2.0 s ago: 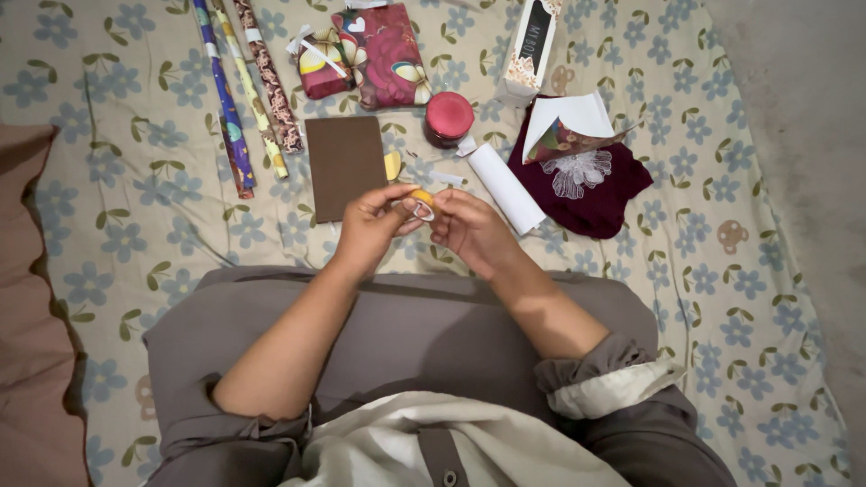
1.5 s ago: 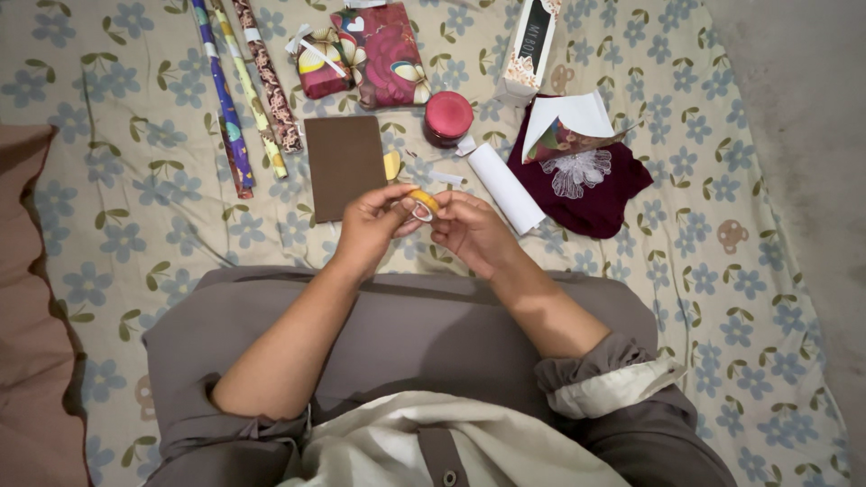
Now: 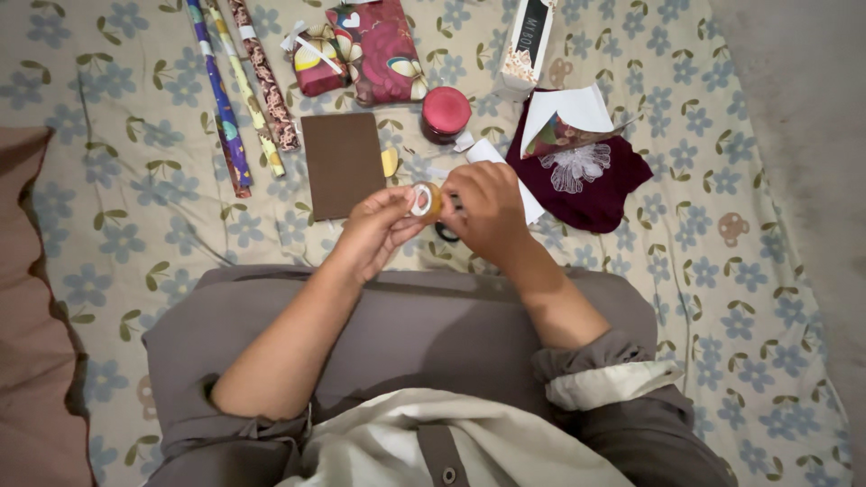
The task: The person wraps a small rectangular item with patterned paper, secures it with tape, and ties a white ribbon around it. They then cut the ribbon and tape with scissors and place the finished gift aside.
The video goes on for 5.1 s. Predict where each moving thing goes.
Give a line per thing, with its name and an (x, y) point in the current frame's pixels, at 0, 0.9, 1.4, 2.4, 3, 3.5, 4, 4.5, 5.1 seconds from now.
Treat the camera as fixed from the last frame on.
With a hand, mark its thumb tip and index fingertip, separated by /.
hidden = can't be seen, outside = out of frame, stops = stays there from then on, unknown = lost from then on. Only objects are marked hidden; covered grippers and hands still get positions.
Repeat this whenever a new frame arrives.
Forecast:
small yellowish clear tape roll: (425, 202) (409, 203) (391, 211) (287, 155) (325, 185) (335, 193) hidden hidden hidden
round jar with pink-red lid: (445, 114) (445, 114) (445, 114) (398, 98) (357, 160) (358, 150) (360, 152) (360, 152) (367, 162)
left hand: (410, 195)/(420, 189) (416, 209)/(402, 220) (394, 195)/(409, 195) (279, 130)/(296, 125) (319, 164)/(336, 160) (337, 176)/(351, 173) (338, 189)/(346, 198) (339, 191)/(345, 200) (331, 181)/(337, 182)
right hand: (446, 197)/(451, 189) (463, 173)/(471, 171) (442, 165)/(440, 161) (397, 134)/(418, 68) (376, 149)/(371, 140) (368, 154)/(367, 152) (360, 163)/(358, 154) (351, 166)/(355, 160) (377, 166)/(391, 154)

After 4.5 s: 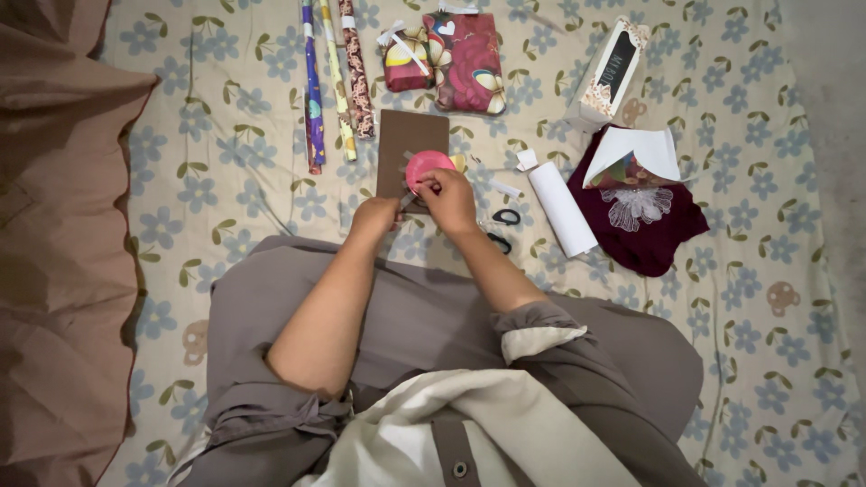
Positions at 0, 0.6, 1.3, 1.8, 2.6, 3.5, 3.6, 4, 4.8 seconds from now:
black-handled scissors: (498, 227) (498, 227) (502, 258) (494, 283) (422, 232) (424, 226) (443, 205) (451, 193) (446, 193)
left hand: (397, 204)/(400, 214) (393, 196)/(398, 197) (400, 197)/(395, 198) (400, 194)/(395, 195) (402, 199)/(392, 204) (392, 189)/(390, 195) (391, 188)/(388, 191) (377, 174)/(391, 192) (389, 169)/(405, 196)
right hand: (417, 187)/(423, 180) (440, 187)/(455, 176) (507, 259)/(513, 246) (505, 287)/(507, 277) (423, 222)/(428, 250) (417, 231)/(439, 228) (437, 208)/(454, 200) (431, 213)/(455, 165) (430, 190)/(439, 183)

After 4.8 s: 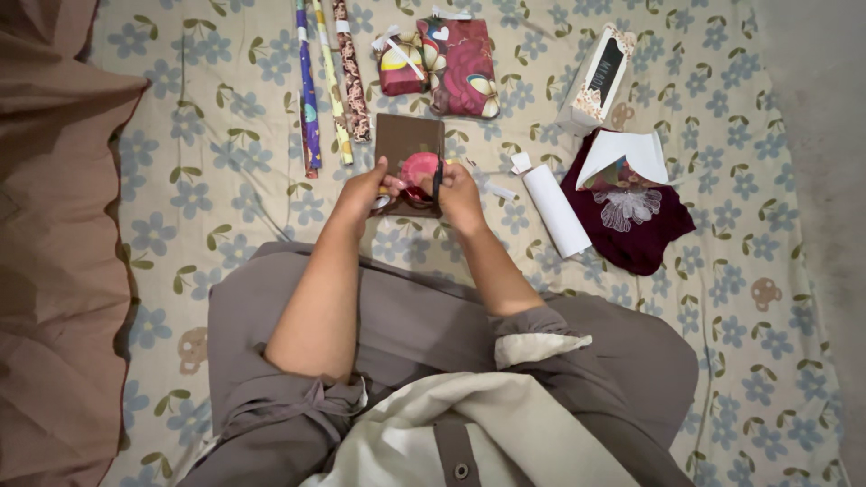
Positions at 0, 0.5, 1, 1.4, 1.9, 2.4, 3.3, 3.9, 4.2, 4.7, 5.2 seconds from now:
black-handled scissors: (438, 173) (435, 164) (429, 159) (426, 160) (421, 159) (414, 163) (469, 240) (422, 216) (417, 216) stops
left hand: (382, 160)/(398, 186) (387, 169)/(395, 186) (396, 186)/(397, 194) (395, 187)/(398, 195) (394, 183)/(399, 193) (391, 186)/(393, 202) (391, 192)/(382, 198) stops
right hand: (422, 180)/(431, 173) (420, 184)/(433, 174) (423, 183)/(437, 176) (421, 183)/(436, 175) (427, 186)/(442, 171) (419, 186)/(438, 174) (451, 218)/(456, 240) (418, 216)/(429, 247) (413, 217)/(424, 246) stops

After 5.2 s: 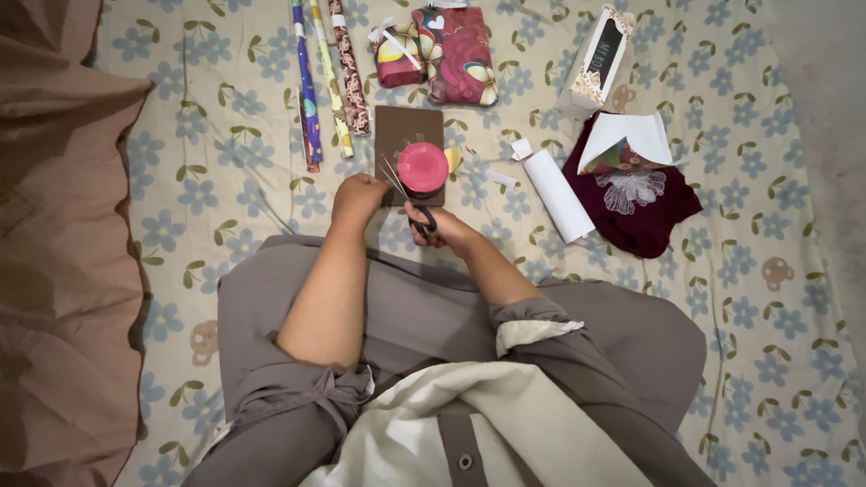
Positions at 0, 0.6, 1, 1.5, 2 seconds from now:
black-handled scissors: (410, 202) (409, 198) (449, 167) (449, 163) (430, 166)
left hand: (389, 184)/(378, 191) (373, 186)/(369, 194) (395, 173)/(403, 187) (402, 181)/(410, 188) (406, 187)/(400, 204)
right hand: (408, 201)/(418, 231) (405, 206)/(413, 225) (427, 181)/(431, 173) (422, 182)/(428, 171) (416, 182)/(428, 176)

